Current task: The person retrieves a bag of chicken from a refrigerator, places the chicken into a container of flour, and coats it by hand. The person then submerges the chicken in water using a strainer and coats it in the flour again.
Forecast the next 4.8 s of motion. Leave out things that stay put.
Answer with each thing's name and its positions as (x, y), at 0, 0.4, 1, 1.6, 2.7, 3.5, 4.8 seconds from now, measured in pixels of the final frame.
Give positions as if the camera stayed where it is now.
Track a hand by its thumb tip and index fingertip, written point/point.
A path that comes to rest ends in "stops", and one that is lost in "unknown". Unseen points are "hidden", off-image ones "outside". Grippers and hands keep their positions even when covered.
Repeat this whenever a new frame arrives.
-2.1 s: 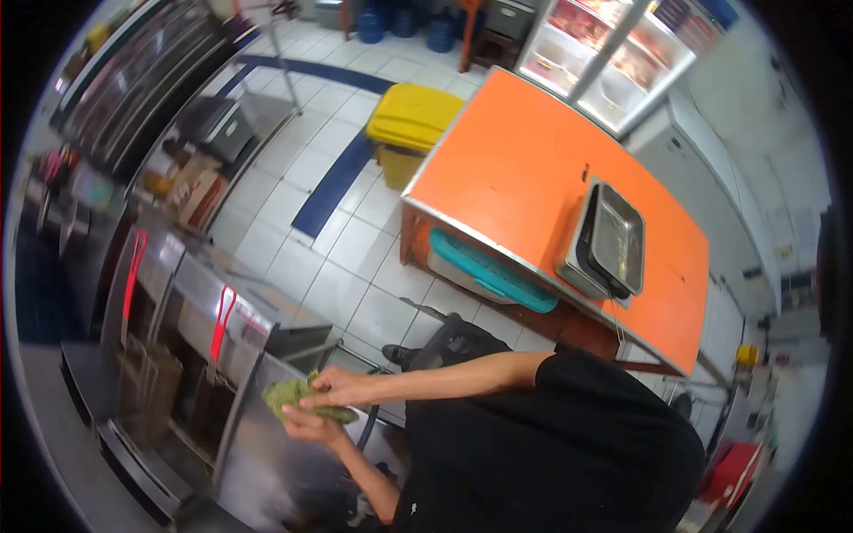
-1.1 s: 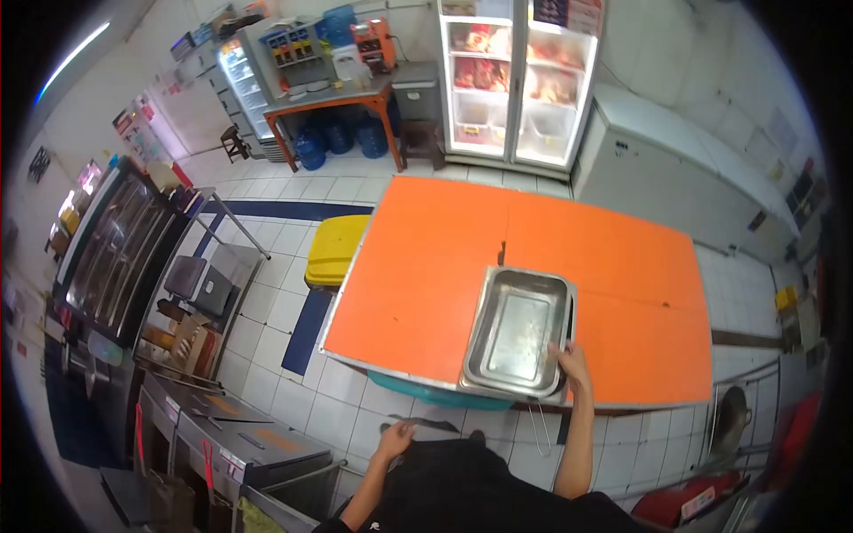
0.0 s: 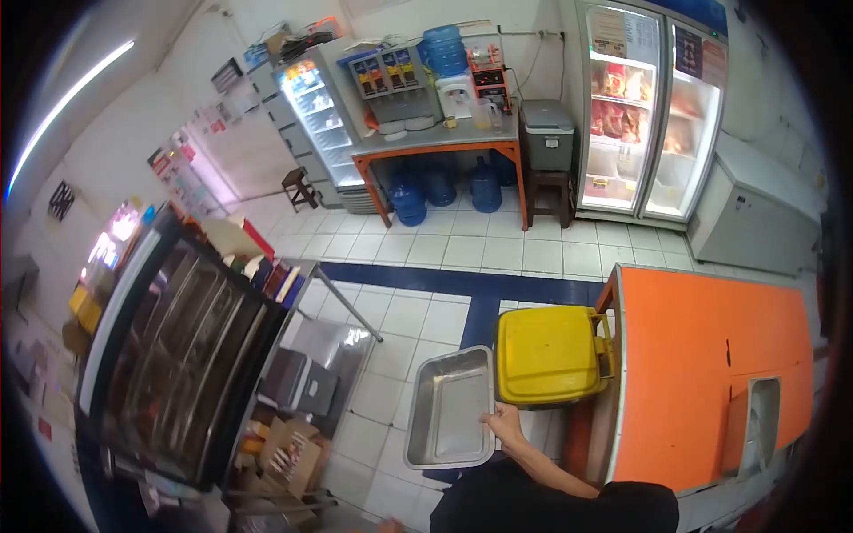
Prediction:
shallow steel tray: (452, 408) (415, 293) (535, 209) (631, 174) (738, 196) (665, 147) (641, 126)
glass fridge door with paper notices: (618, 113) (618, 113) (618, 113) (618, 113) (620, 91) (560, 69) (560, 69)
left hand: (389, 507)/(393, 508) (393, 386)/(394, 389) (423, 191)/(423, 193) (581, 161)/(580, 164) (669, 92)/(667, 97) (629, 132)/(627, 134) (605, 80)/(600, 70)
right hand: (480, 418)/(476, 411) (435, 296)/(434, 291) (542, 217)/(545, 215) (629, 177)/(633, 179) (745, 202)/(746, 205) (681, 146)/(678, 147) (655, 125)/(652, 124)

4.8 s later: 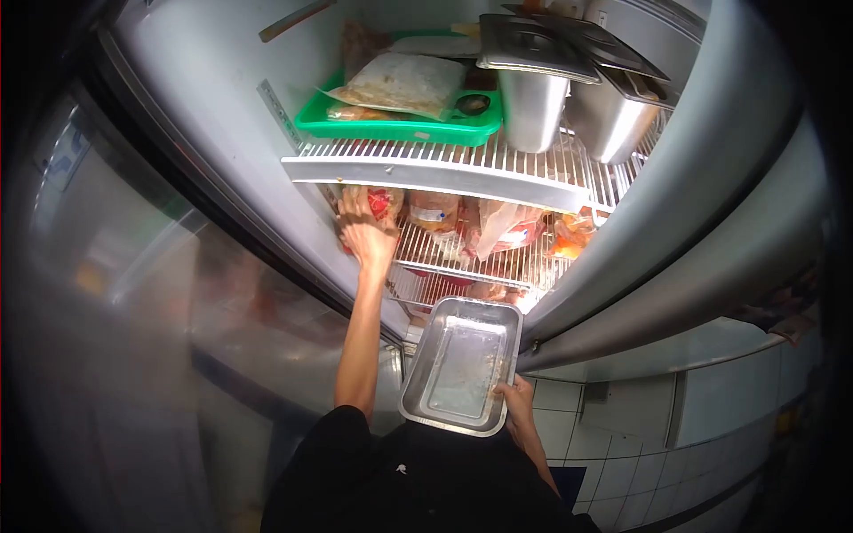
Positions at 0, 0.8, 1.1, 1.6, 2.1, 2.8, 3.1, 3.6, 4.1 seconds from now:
shallow steel tray: (462, 366) (468, 370) (466, 363) (470, 362) (463, 367) (467, 377) (477, 388) (504, 424) (534, 532)
clear plastic bag of chicken: (504, 228) (504, 228) (504, 228) (504, 228) (504, 228) (517, 242) (488, 251) (498, 432) outside
left hand: (386, 216)/(363, 188) (573, 217)/(558, 200) (581, 246)/(578, 217) (518, 156)/(502, 146) (506, 175)/(498, 165) (527, 228)/(494, 214) (481, 244)/(469, 234) (513, 457)/(504, 444) outside
right hand: (496, 391)/(492, 377) (488, 388)/(486, 374) (490, 384)/(489, 371) (494, 388)/(493, 373) (489, 397)/(490, 380) (490, 405)/(488, 389) (508, 409)/(505, 396) (543, 445)/(539, 438) outside

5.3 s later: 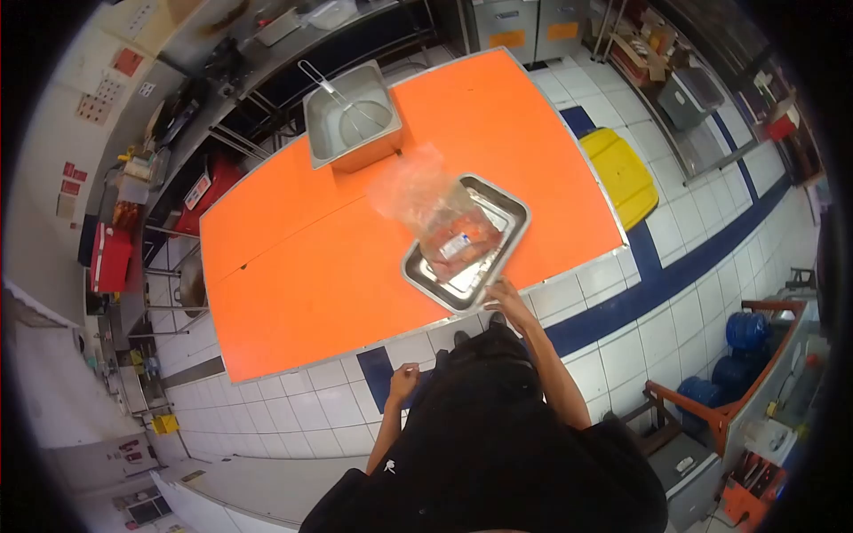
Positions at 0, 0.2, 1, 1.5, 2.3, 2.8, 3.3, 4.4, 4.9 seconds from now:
glass fridge door with paper notices: hidden hidden hidden outside (735, 513) hidden hidden hidden hidden
left hand: (418, 369)/(418, 366) (413, 394)/(410, 392) (473, 344)/(468, 346) outside outside (608, 510)/(607, 508) outside outside outside
right hand: (486, 288)/(486, 279) (473, 310)/(466, 305) (458, 471)/(457, 468) (423, 490)/(425, 486) outside outside outside stops

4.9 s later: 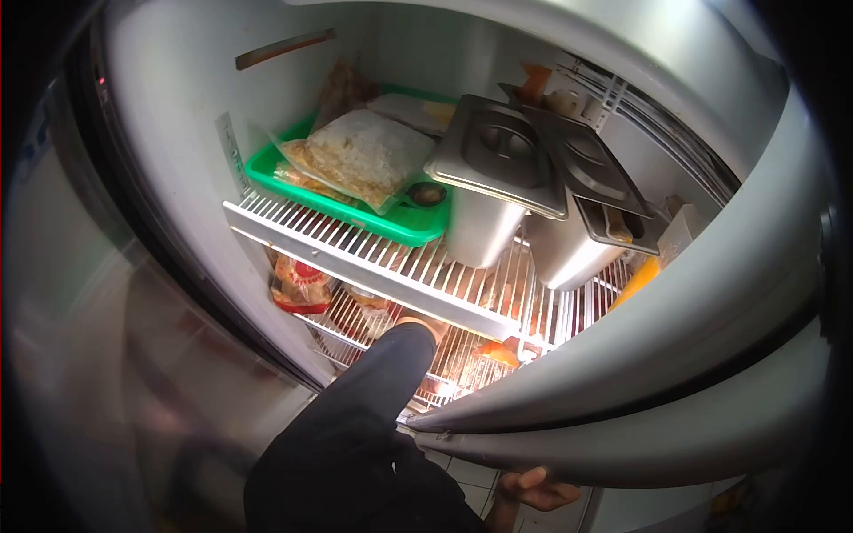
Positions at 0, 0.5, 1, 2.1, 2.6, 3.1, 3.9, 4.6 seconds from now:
left hand: (492, 293)/(483, 282) (508, 306)/(499, 295) (457, 299)/(451, 289) (420, 443)/(419, 437) outside outside unknown
right hand: (533, 475)/(551, 475) (543, 470)/(550, 478) (535, 472)/(547, 482) outside outside (389, 515)/(394, 508) outside outside

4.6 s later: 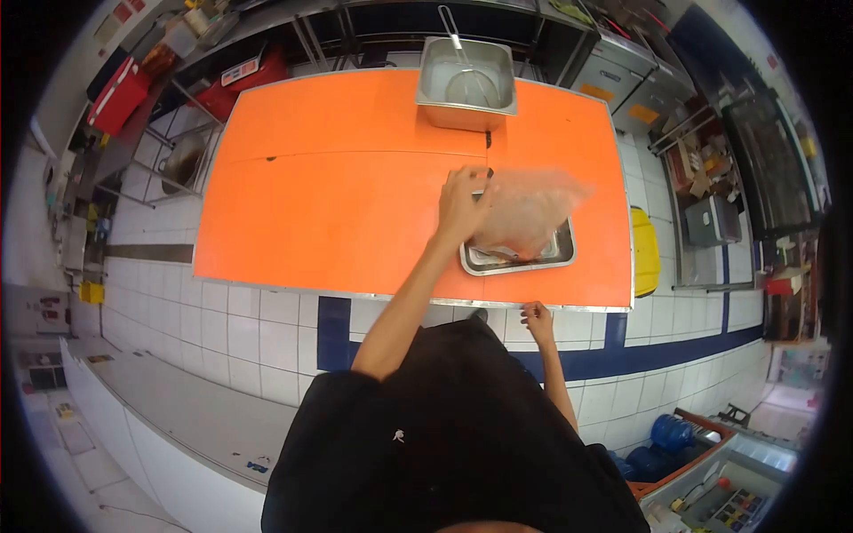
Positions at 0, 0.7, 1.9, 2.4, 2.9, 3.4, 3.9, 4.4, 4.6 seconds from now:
clear plastic bag of chicken: (522, 216) (510, 201) stops
large steel pan of flour: hidden hidden (320, 221) (320, 221) (320, 221) (265, 206) (250, 197) (139, 188) (117, 186)
left hand: (490, 188)/(490, 179) (358, 448)/(361, 446) (357, 401)/(364, 402) (274, 402)/(278, 402) (200, 305)/(204, 306) (242, 239)/(242, 238) (234, 212)/(234, 212) (124, 201)/(123, 202) (101, 208)/(101, 208)
right hand: (525, 304)/(524, 307) (405, 343)/(406, 339) (365, 351)/(369, 350) (260, 304)/(264, 304) (168, 217)/(173, 217) (192, 209)/(195, 207) (197, 207)/(198, 206) (189, 206)/(193, 204) (179, 206)/(184, 216)

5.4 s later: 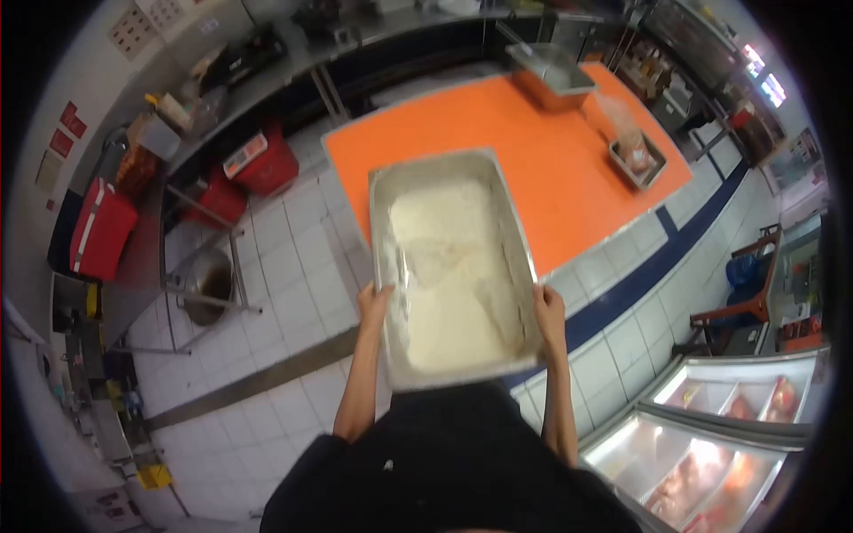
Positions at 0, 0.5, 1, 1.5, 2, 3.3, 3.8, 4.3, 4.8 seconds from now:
large steel pan of flour: (453, 269) (457, 266) (451, 252) (451, 243) (533, 211) (586, 181) stops
left hand: (391, 303)/(391, 295) (403, 288)/(403, 288) (383, 263)/(372, 252) (449, 277)/(444, 268) (563, 212)/(552, 205) (617, 186)/(611, 188) (630, 177)/(623, 185) (621, 161)/(618, 170) (613, 156)/(606, 159)
right hand: (537, 286)/(538, 301) (546, 296)/(542, 310) (524, 287)/(521, 307) (526, 283)/(525, 301) (616, 224)/(619, 232) (638, 175)/(636, 175) (657, 175)/(652, 170) (650, 178)/(649, 170) (649, 184)/(645, 185)

